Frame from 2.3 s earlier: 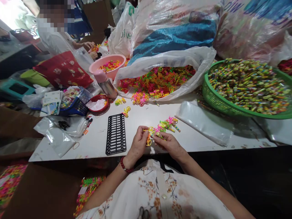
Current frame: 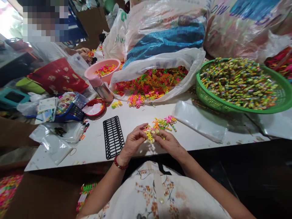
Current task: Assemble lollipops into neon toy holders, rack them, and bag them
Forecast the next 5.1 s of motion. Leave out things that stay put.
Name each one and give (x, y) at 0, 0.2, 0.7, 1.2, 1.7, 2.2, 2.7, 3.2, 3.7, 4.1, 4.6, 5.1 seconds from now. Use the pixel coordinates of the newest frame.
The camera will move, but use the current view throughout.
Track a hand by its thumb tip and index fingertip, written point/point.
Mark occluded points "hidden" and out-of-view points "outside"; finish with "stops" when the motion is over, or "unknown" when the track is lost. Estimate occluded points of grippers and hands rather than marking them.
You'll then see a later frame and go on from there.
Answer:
bunch of pink and orange toy holders: (135, 100) (135, 100) (135, 100) (135, 100) (135, 100) (134, 99) (137, 108) (139, 119) (138, 122) (133, 125) (135, 128) (135, 130)
left hand: (147, 138)/(146, 139) (147, 136)/(147, 133) (146, 128)/(146, 135) (148, 131)/(148, 137) (147, 132)/(146, 138) (135, 102)/(133, 102) unknown
right hand: (152, 135)/(152, 137) (150, 136)/(150, 137) (152, 134)/(152, 138) (154, 135)/(154, 141) (153, 141)/(152, 145) (168, 130)/(163, 124) (159, 128)/(163, 134) (147, 129)/(143, 127) (144, 129)/(143, 129) (149, 120)/(147, 120) (140, 126)/(137, 122) (145, 125)/(146, 128)

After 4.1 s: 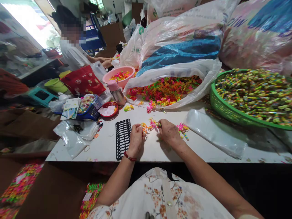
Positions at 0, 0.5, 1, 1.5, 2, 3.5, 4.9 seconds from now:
bunch of pink and orange toy holders: (144, 130) (147, 132) (147, 134) (150, 134) (151, 134) hidden hidden
yellow toy holder: (129, 108) (129, 108) (129, 108) (129, 108) (129, 108) (125, 103) (160, 140)
left hand: (143, 127)/(142, 126) (145, 126)/(148, 126) (146, 127)/(147, 131) (149, 128)/(150, 133) (149, 129)/(149, 133) (130, 105)/(129, 105) (163, 133)/(161, 136)
right hand: (160, 126)/(158, 125) (151, 131)/(149, 126) (157, 130)/(158, 134) (155, 135)/(153, 135) (155, 136)/(153, 133) (167, 138)/(167, 140) (167, 139)/(167, 137)

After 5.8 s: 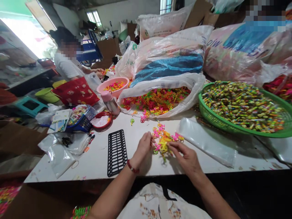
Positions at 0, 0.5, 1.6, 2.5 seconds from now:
yellow toy holder: (164, 145) (189, 135) stops
pink and red toy holder: (144, 116) (141, 120) (142, 144) (147, 148)
wrapped lollipop: hidden hidden (153, 145) (153, 151)
left hand: (150, 131)/(152, 138) (144, 122)/(140, 120) (143, 142)/(141, 141) (145, 141)/(143, 143)
right hand: (171, 147)/(168, 144) (167, 129)/(165, 130) (151, 145)/(150, 146) (149, 152)/(147, 150)

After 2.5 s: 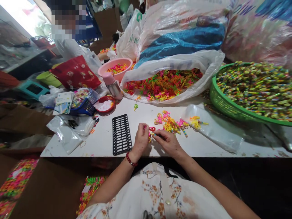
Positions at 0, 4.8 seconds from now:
right hand: (153, 135)/(151, 133) (151, 114)/(150, 112)

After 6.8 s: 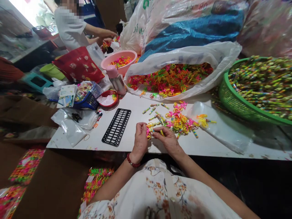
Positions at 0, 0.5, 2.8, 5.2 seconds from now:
handful of wrapped lollipops: (159, 131) (161, 132) (151, 126) hidden
left hand: (146, 124)/(146, 126) (147, 126)/(147, 127) (144, 103)/(145, 108) unknown
right hand: (153, 133)/(154, 130) (154, 134)/(155, 131) (143, 128)/(144, 130) unknown

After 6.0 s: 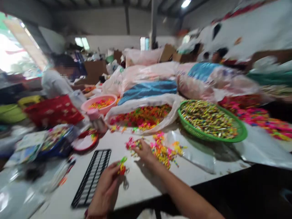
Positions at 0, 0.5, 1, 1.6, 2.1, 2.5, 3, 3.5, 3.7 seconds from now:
handful of wrapped lollipops: (138, 147) (134, 162) (135, 166) (137, 168) (146, 165) (147, 168) (139, 160) (135, 171) (139, 168)
green and orange toy holder: (122, 166) (122, 165) (125, 167) (129, 168) (138, 164) hidden hidden hidden hidden
pink and red toy holder: (130, 144) (130, 144) (130, 144) (130, 144) (130, 144) (131, 139) (129, 156) (123, 167) (125, 170)
left hand: (124, 166)/(123, 163) (121, 161)/(119, 161) (124, 159)/(122, 162) (126, 159)/(125, 162) (126, 150)/(127, 153) (130, 139)/(130, 138) (129, 161)/(135, 156) (126, 162)/(127, 167) (124, 161)/(125, 164)
right hand: (132, 150)/(135, 148) (129, 166)/(130, 168) (130, 169)/(134, 172) (131, 171)/(131, 173) (143, 166)/(141, 163) (142, 170)/(142, 170) (133, 163)/(136, 169) (129, 173)/(130, 173) (133, 170)/(132, 172)

